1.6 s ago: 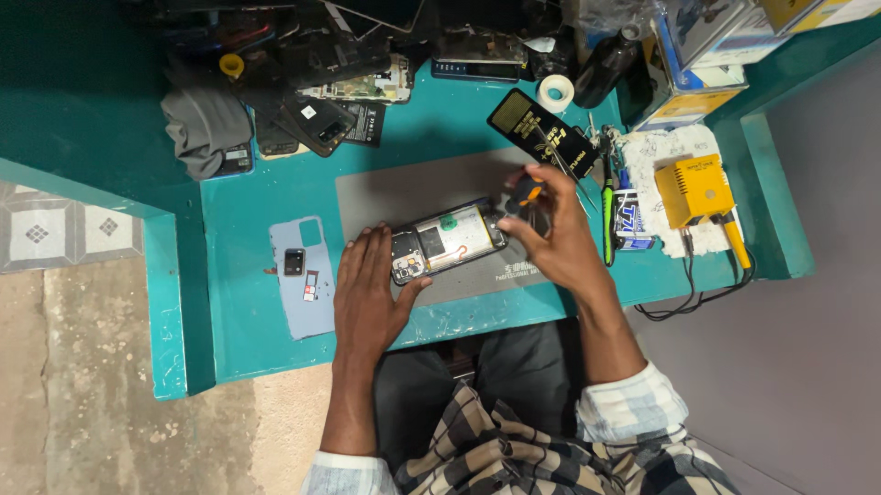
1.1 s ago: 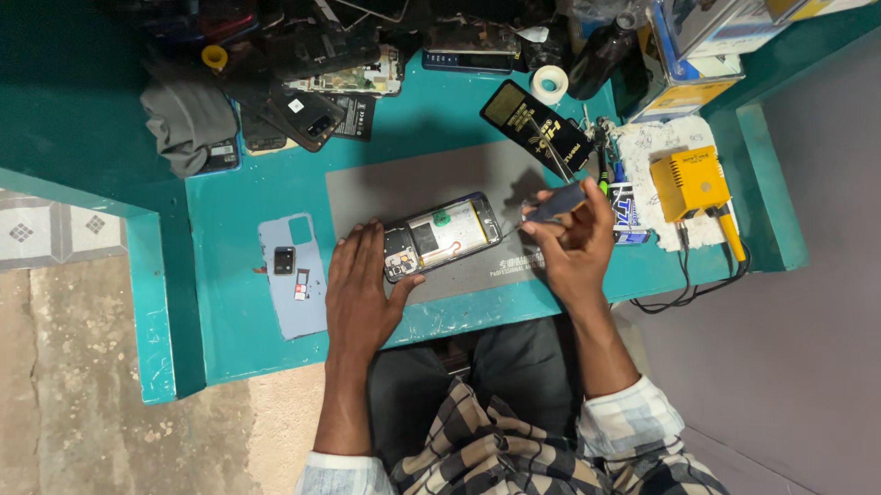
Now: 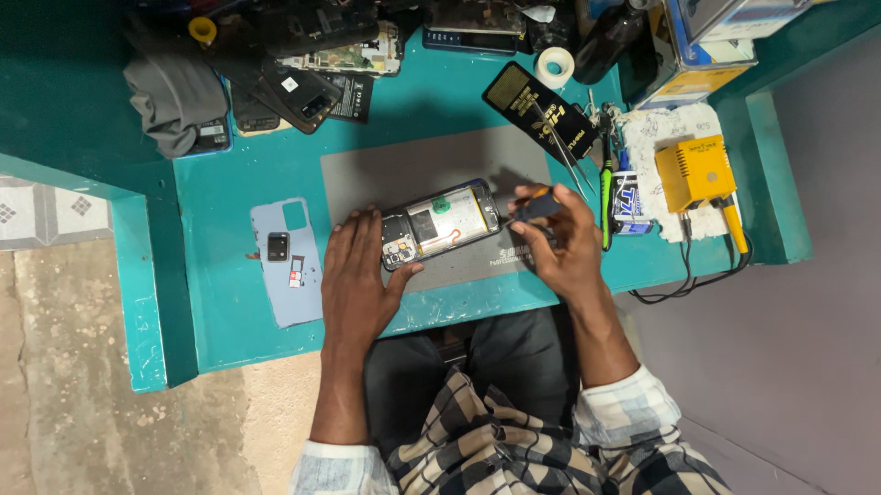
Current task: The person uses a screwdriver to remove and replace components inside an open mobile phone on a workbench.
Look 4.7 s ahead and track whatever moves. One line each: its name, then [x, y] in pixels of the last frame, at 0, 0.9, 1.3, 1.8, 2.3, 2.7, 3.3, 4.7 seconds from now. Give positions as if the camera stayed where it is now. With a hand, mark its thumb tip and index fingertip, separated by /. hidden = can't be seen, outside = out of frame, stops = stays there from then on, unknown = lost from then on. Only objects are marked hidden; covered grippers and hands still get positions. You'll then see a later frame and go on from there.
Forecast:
black and orange screwdriver: [534, 208] [509, 216] [519, 209] [519, 210] [512, 216] [520, 199] [522, 206] [508, 204]
right hand: [517, 226]/[556, 183] [518, 223]/[511, 197] [503, 222]/[527, 183] [512, 228]/[521, 192] [514, 223]/[510, 191] [499, 222]/[524, 177] [494, 222]/[526, 184] [482, 226]/[506, 182]

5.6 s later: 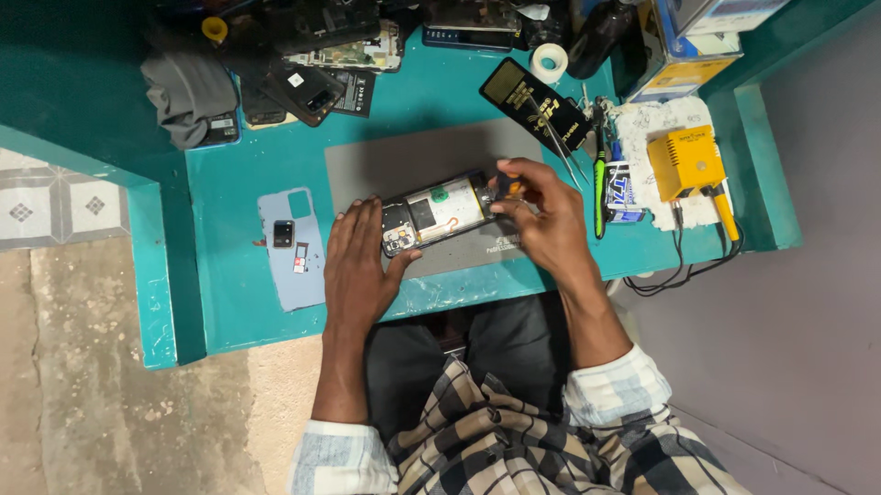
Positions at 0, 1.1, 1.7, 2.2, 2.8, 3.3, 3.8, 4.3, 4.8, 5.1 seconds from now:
right hand: [498, 203]/[502, 168] [501, 204]/[501, 166] [506, 200]/[513, 160] [503, 202]/[507, 157] [516, 201]/[513, 158] [502, 207]/[511, 161] [508, 206]/[510, 163] [504, 209]/[511, 162] [501, 209]/[513, 162] [497, 201]/[519, 159]

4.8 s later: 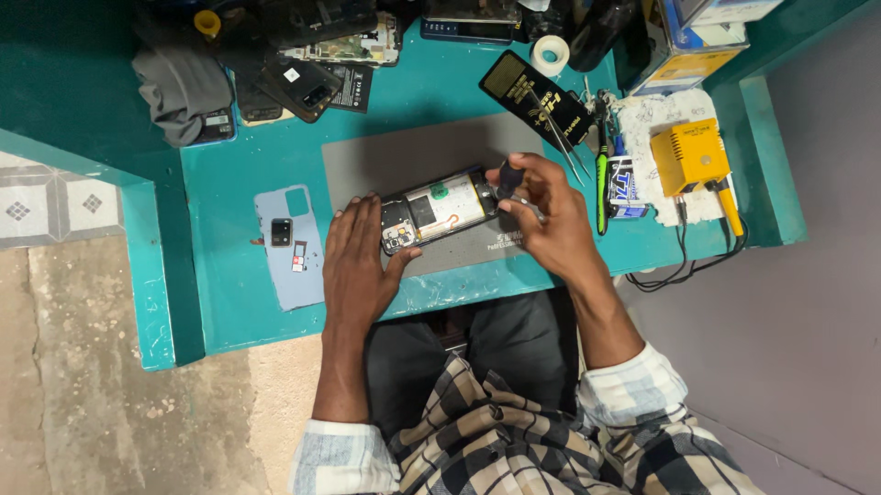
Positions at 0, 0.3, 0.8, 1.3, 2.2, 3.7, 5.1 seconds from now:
right hand: [501, 203]/[512, 154] [496, 195]/[519, 151] [492, 199]/[520, 151] [501, 197]/[522, 150] [503, 201]/[517, 154] [500, 205]/[518, 158] [484, 208]/[508, 164]

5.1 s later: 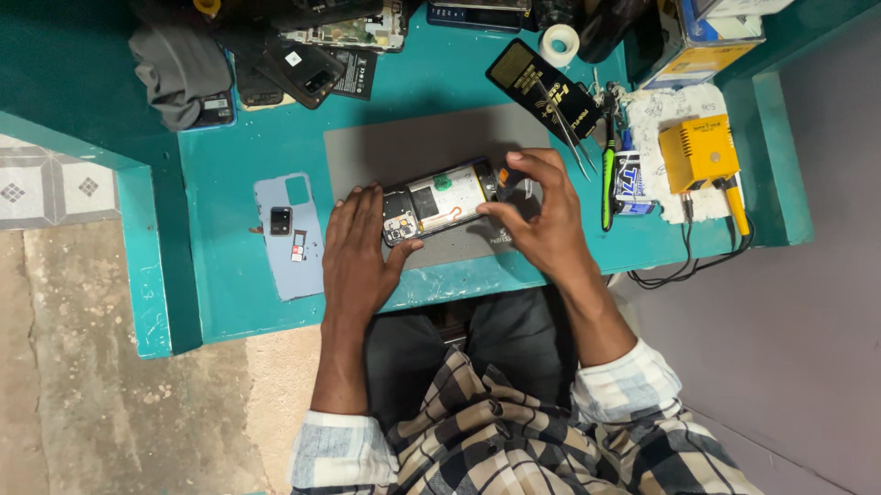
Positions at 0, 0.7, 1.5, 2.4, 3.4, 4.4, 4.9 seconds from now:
right hand: [488, 202]/[514, 157] [500, 197]/[520, 150] [499, 191]/[528, 144] [500, 198]/[509, 154] [493, 202]/[518, 143] [501, 203]/[535, 151] [505, 198]/[529, 150]

